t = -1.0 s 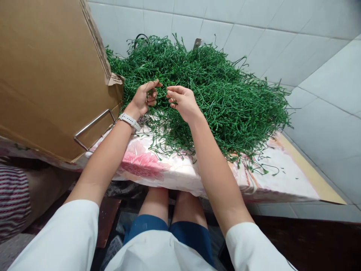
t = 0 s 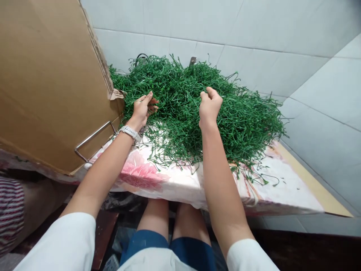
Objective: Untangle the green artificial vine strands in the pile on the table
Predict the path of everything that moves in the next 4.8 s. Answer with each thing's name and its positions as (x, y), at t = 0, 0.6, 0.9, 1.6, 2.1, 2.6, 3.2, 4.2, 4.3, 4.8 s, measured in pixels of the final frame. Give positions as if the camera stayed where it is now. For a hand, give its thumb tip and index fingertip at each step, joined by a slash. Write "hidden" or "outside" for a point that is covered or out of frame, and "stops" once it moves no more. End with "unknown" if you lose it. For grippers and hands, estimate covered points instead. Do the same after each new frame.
small bunch of green artificial vine strands: (152, 104) (161, 104) (163, 103) (155, 106) (151, 112) (166, 108) (167, 112) (164, 102) (163, 104) (170, 104)
left hand: (152, 91)/(150, 99) (160, 96)/(159, 101) (162, 97)/(161, 100) (155, 95)/(156, 99) (157, 99)/(154, 100) (164, 99)/(166, 99) (171, 100)/(169, 109) (164, 93)/(164, 106) (164, 95)/(164, 106) (175, 104)/(167, 115)
right hand: (199, 89)/(198, 85) (200, 90)/(204, 90) (182, 96)/(179, 99) (165, 107)/(169, 113) (188, 104)/(185, 108) (210, 83)/(201, 88) (173, 95)/(179, 110) (224, 78)/(202, 86) (208, 77)/(191, 87) (183, 85)/(181, 97)

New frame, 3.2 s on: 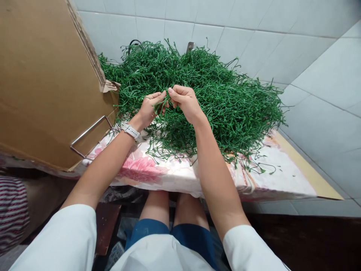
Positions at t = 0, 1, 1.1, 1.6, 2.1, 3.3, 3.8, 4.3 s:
small bunch of green artificial vine strands: (163, 103) (160, 93) (159, 95) (166, 95) (162, 99) (164, 104) (163, 100) (169, 99)
left hand: (167, 90)/(166, 100) (159, 83)/(160, 97) (160, 85)/(160, 97) (171, 95)/(163, 107) (166, 92)/(161, 103) (170, 96)/(161, 106) (164, 85)/(166, 99) (169, 90)/(170, 103)
right hand: (168, 85)/(176, 101) (223, 64)/(200, 74) (206, 63)/(189, 76) (179, 73)/(178, 86) (204, 72)/(202, 70) (198, 73)/(182, 85) (184, 76)/(177, 85) (177, 81)/(177, 89)

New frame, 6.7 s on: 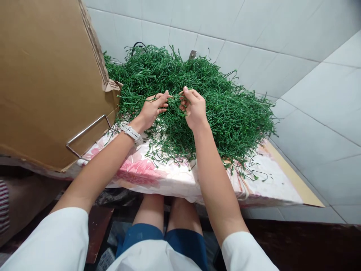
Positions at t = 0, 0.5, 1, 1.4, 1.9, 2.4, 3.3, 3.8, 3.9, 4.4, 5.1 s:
small bunch of green artificial vine strands: (171, 97) (165, 98) (156, 100) (170, 100) (169, 100) (171, 102) (176, 104) (163, 105) (165, 105) (166, 108) (169, 106)
left hand: (168, 91)/(168, 99) (159, 84)/(159, 92) (154, 79)/(153, 96) (172, 90)/(161, 104) (170, 91)/(166, 102) (174, 95)/(168, 106) (183, 102)/(171, 112) (174, 99)/(165, 108) (173, 98)/(163, 109) (170, 103)/(166, 109) (175, 102)/(170, 105)
right hand: (181, 86)/(181, 95) (182, 81)/(169, 95) (164, 98)/(170, 105) (174, 92)/(177, 100) (172, 91)/(173, 99) (178, 90)/(180, 98) (182, 81)/(183, 92) (223, 54)/(217, 63) (223, 62)/(217, 67) (219, 81)/(220, 83) (172, 102)/(176, 98)

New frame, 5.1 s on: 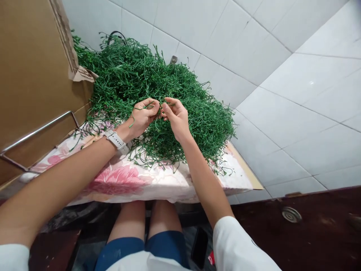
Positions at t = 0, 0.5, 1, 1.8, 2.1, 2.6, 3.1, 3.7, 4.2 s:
small bunch of green artificial vine strands: (156, 108) (160, 114) (160, 116) (135, 89) (151, 103) (158, 117) (160, 126) (156, 114) (157, 113)
left hand: (162, 105)/(157, 107) (168, 111)/(161, 113) (169, 108)/(160, 117) (137, 88)/(131, 88) (161, 99)/(156, 106) (164, 112)/(159, 117) (173, 134)/(157, 131) (158, 98)/(159, 110) (168, 120)/(168, 114)
right hand: (161, 104)/(162, 101) (172, 102)/(168, 110) (176, 101)/(172, 119) (222, 113)/(212, 123) (198, 102)/(201, 95) (161, 119)/(166, 127) (169, 130)/(170, 136) (209, 101)/(203, 104) (164, 136)/(171, 118)

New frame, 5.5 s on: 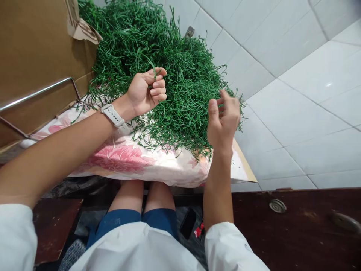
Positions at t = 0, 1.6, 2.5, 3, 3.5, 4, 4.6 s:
small bunch of green artificial vine strands: (155, 76) (176, 107) (181, 104) (168, 89) (179, 87) (181, 96) (172, 94)
left hand: (163, 77)/(161, 75) (180, 118)/(172, 122) (184, 93)/(181, 96) (176, 69)/(171, 80) (185, 77)/(176, 90) (190, 81)/(178, 96) (184, 75)/(176, 87)
right hand: (208, 103)/(213, 89) (178, 102)/(181, 105) (206, 93)/(200, 97) (220, 93)/(202, 115) (202, 97)/(199, 92) (191, 102)/(185, 104) (196, 97)/(189, 101)

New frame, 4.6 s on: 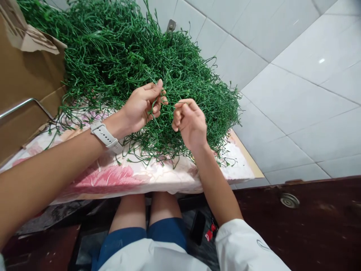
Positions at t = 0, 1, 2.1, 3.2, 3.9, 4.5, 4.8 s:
small bunch of green artificial vine strands: (158, 102) (160, 101) (172, 107) (142, 83) (175, 106) (167, 115) (167, 115)
left hand: (167, 78)/(162, 93) (168, 85)/(161, 98) (180, 89)/(168, 105) (150, 52)/(145, 73) (190, 100)/(172, 111) (175, 101)/(167, 110) (172, 106)/(165, 108)
right hand: (184, 103)/(178, 107) (171, 110)/(168, 127) (199, 95)/(183, 104) (179, 110)/(179, 119) (200, 95)/(182, 108) (176, 112)/(174, 129) (167, 120)/(180, 136)

